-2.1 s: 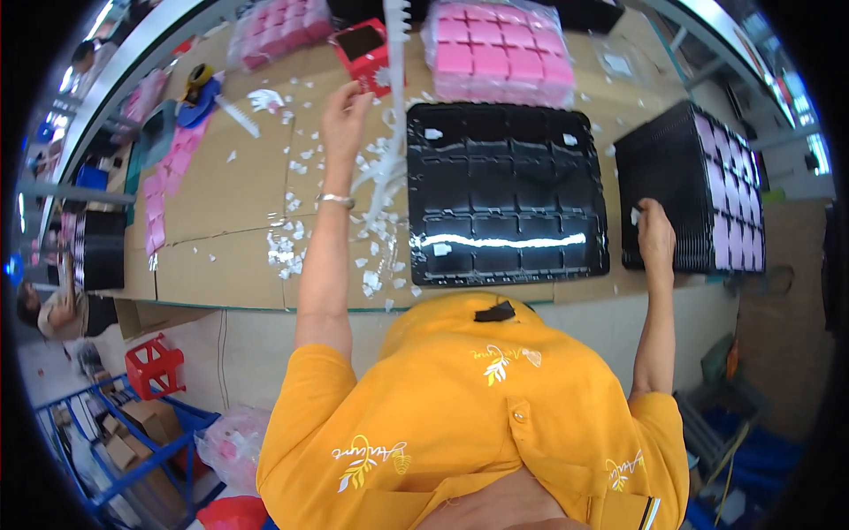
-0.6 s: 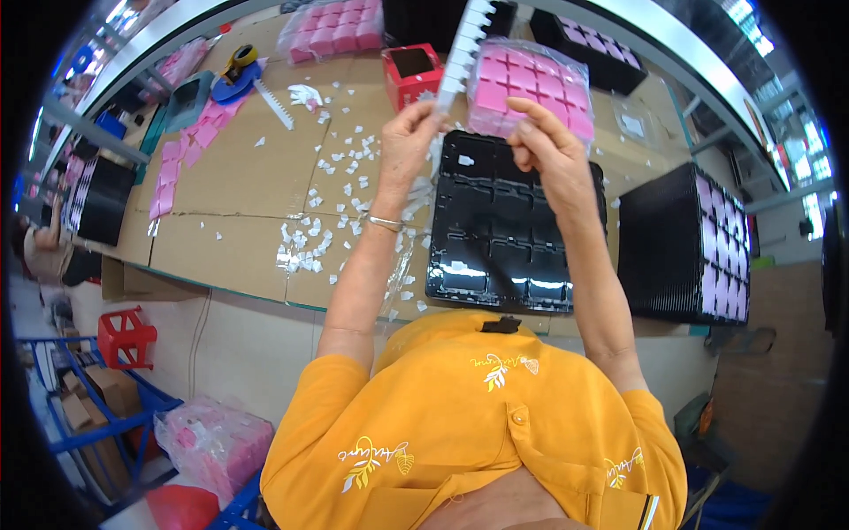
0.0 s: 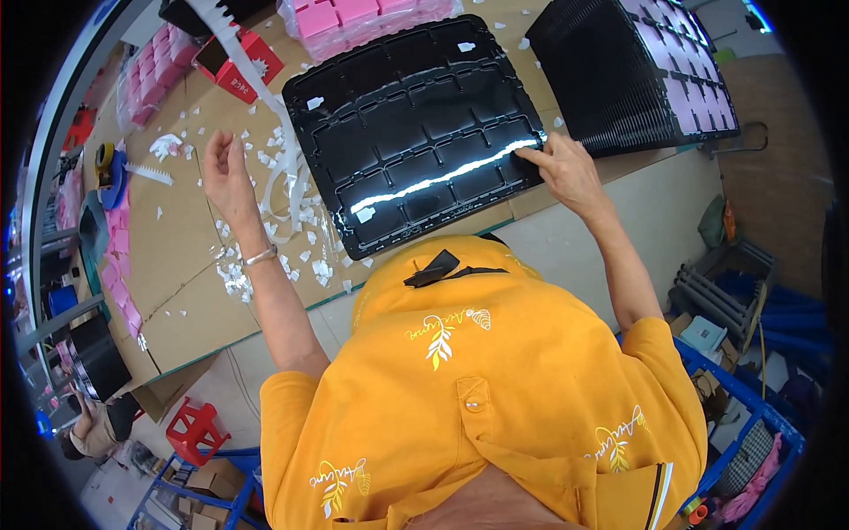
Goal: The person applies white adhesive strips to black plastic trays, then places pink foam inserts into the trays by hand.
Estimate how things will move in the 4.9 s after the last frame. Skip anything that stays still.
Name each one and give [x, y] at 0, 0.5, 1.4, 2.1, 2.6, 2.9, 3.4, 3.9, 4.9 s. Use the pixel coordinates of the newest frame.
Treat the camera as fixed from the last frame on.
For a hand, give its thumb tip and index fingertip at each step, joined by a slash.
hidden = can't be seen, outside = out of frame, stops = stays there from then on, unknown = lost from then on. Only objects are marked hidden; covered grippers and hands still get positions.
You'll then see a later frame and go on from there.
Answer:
left hand: [235, 140]/[222, 132] [353, 124]/[351, 116] [464, 53]/[453, 53] [458, 49]/[447, 52] [456, 49]/[448, 51] [455, 46]/[445, 47] [436, 51]/[423, 56] [293, 104]/[292, 106] [302, 112]/[298, 116]
right hand: [547, 160]/[525, 148] [563, 171]/[541, 148] [551, 151]/[548, 139] stops

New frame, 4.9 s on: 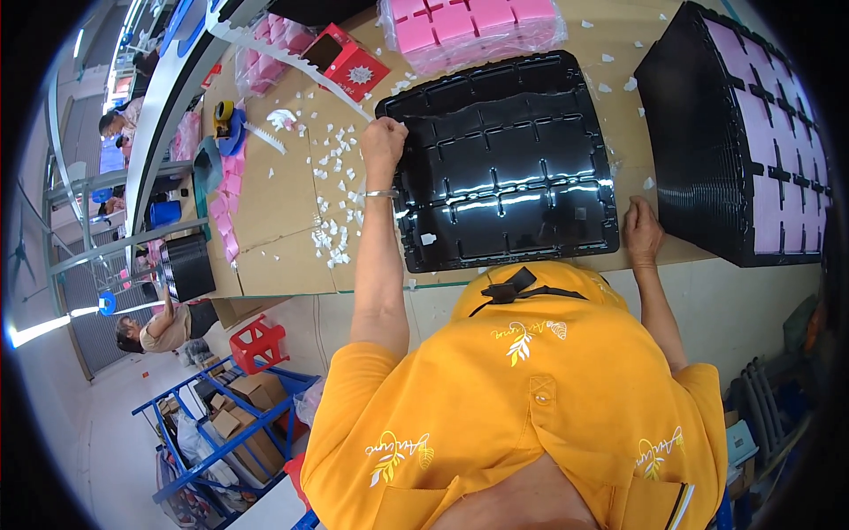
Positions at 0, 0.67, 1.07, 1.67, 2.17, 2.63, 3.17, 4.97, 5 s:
left hand: [399, 126]/[396, 128] [404, 125]/[401, 126] [393, 130]/[390, 130] [402, 124]/[393, 127] [388, 133]/[384, 137] [393, 219]/[394, 218] [433, 238]/[431, 238] stops

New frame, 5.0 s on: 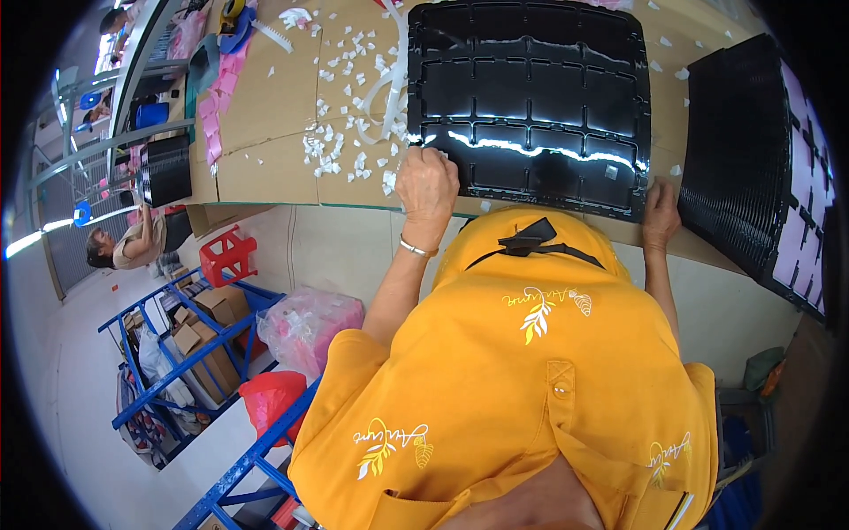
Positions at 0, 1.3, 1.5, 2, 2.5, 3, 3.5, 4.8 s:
pink foam insert sheet: outside outside outside outside outside outside outside [522, 95]
left hand: [443, 156]/[436, 158] [377, 81]/[375, 75] outside outside outside outside outside [436, 176]/[444, 165]
right hand: [656, 186]/[659, 178] [670, 128]/[670, 121] [674, 47]/[675, 41] outside outside outside outside [626, 187]/[616, 175]

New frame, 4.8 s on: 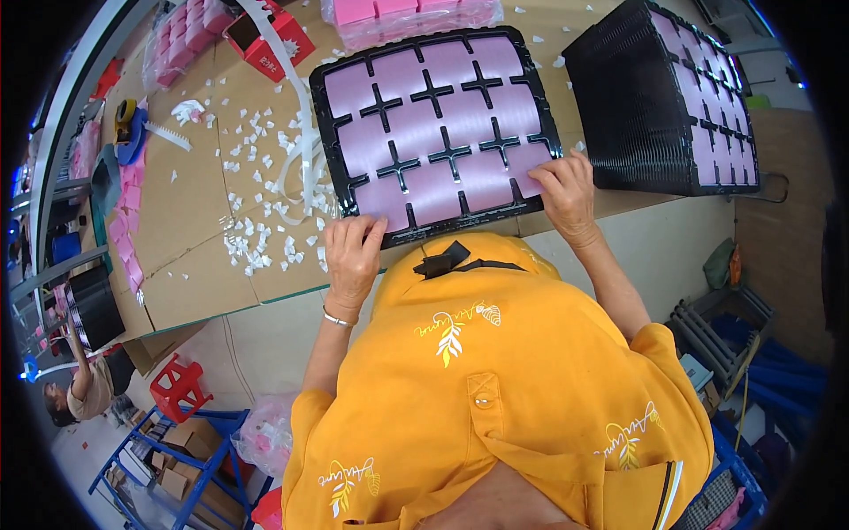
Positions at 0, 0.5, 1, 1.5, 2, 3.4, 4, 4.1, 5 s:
long white adhesive tab strip: [285, 64] [285, 64] [285, 64] [285, 64] [285, 64] [285, 64] [285, 64] [285, 64] [186, 6]
black plastic tray: [438, 132] [438, 132] [438, 132] [438, 132] [441, 133] [702, 101] [714, 100] stops
pink foam insert sheet: [438, 130] [440, 132] [438, 129] [440, 129] [441, 131] [706, 102] [716, 100] stops
left hand: [376, 234]/[381, 221] [387, 257]/[369, 243] [379, 224]/[382, 207] [365, 113]/[372, 100] [336, 107]/[341, 94] [661, 80]/[655, 76] [616, 67]/[606, 64] [491, 19]/[474, 17] [296, 42]/[299, 35]
right hand: [548, 177]/[537, 171] [551, 213]/[564, 198] [544, 181]/[531, 172] [514, 79]/[504, 72] [522, 71]/[521, 67] [746, 133]/[743, 135] [761, 113]/[761, 107] [773, 125]/[775, 113] [288, 25]/[300, 21]

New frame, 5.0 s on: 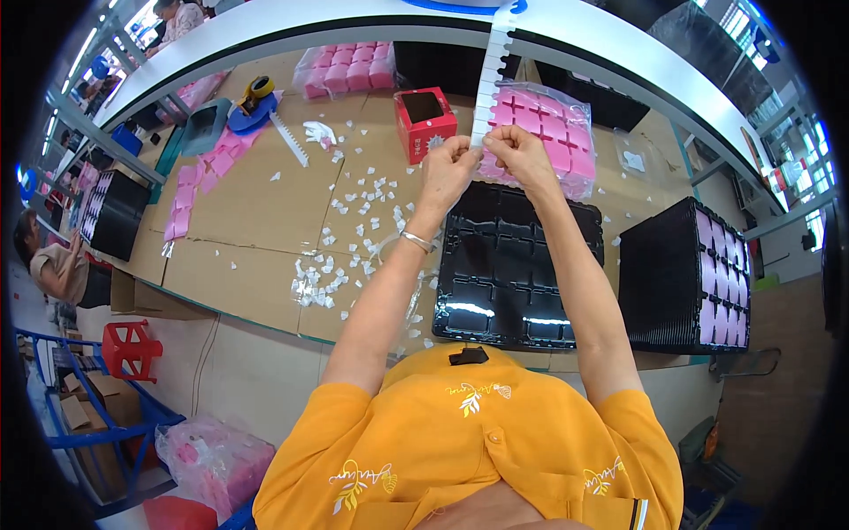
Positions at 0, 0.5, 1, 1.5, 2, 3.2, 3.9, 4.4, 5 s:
long white adhesive tab strip: [488, 86] [494, 91] [462, 104] [456, 115] [455, 110] [461, 93] [449, 122] [466, 99] [469, 83]
small white adhesive tab: hidden hidden [486, 186] [478, 212] [478, 204] hidden hidden hidden hidden
left hand: [476, 150]/[477, 146] [473, 151]/[471, 148] [452, 137]/[452, 134] [451, 135]/[456, 131] [445, 140]/[453, 131] [440, 143]/[451, 141] [439, 144]/[447, 136] [456, 136]/[458, 133] [456, 135]/[461, 139]
right hand: [486, 137]/[488, 138] [483, 144]/[487, 153] [490, 182]/[495, 186] [476, 211]/[492, 212] [484, 198]/[489, 194] [463, 154]/[449, 128] [486, 221]/[473, 209] [492, 149]/[491, 138] [465, 120]/[470, 124]

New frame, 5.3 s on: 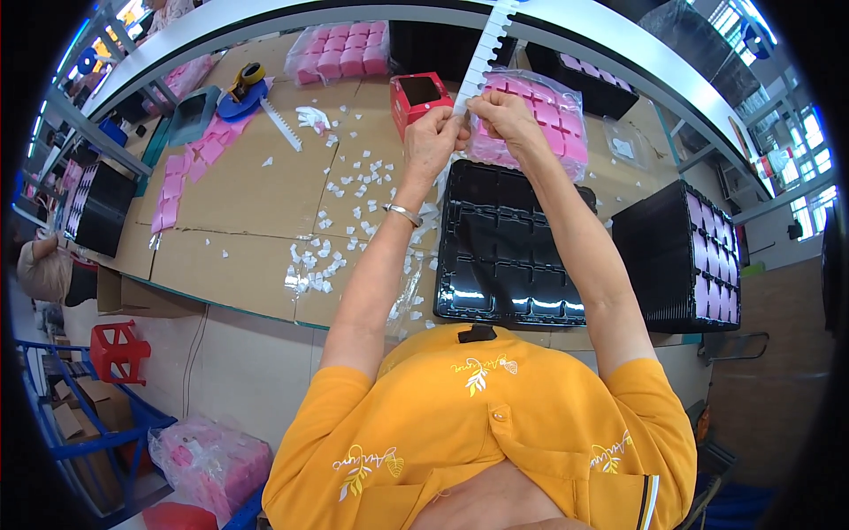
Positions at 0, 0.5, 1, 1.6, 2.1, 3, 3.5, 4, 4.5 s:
long white adhesive tab strip: [479, 64] [475, 68] [451, 79] [459, 82] [471, 80] [427, 198] [431, 209] [444, 123] [471, 103]
small white adhesive tab: hidden [487, 112] [583, 209] [580, 211] stops
left hand: [459, 117]/[463, 118] [450, 112]/[448, 114] [443, 102]/[448, 105] [449, 102]/[456, 106] [455, 112]/[465, 110] [450, 107]/[460, 113] [455, 108]/[465, 114] [445, 115]/[453, 111] [467, 109]/[473, 97]
right hand: [467, 102]/[472, 107] [495, 112]/[503, 120] [578, 212]/[583, 213] [585, 185]/[587, 187] [504, 137]/[487, 113] [503, 255]/[490, 242] [485, 299]/[468, 285] [498, 283]/[488, 270] [575, 213]/[580, 206]

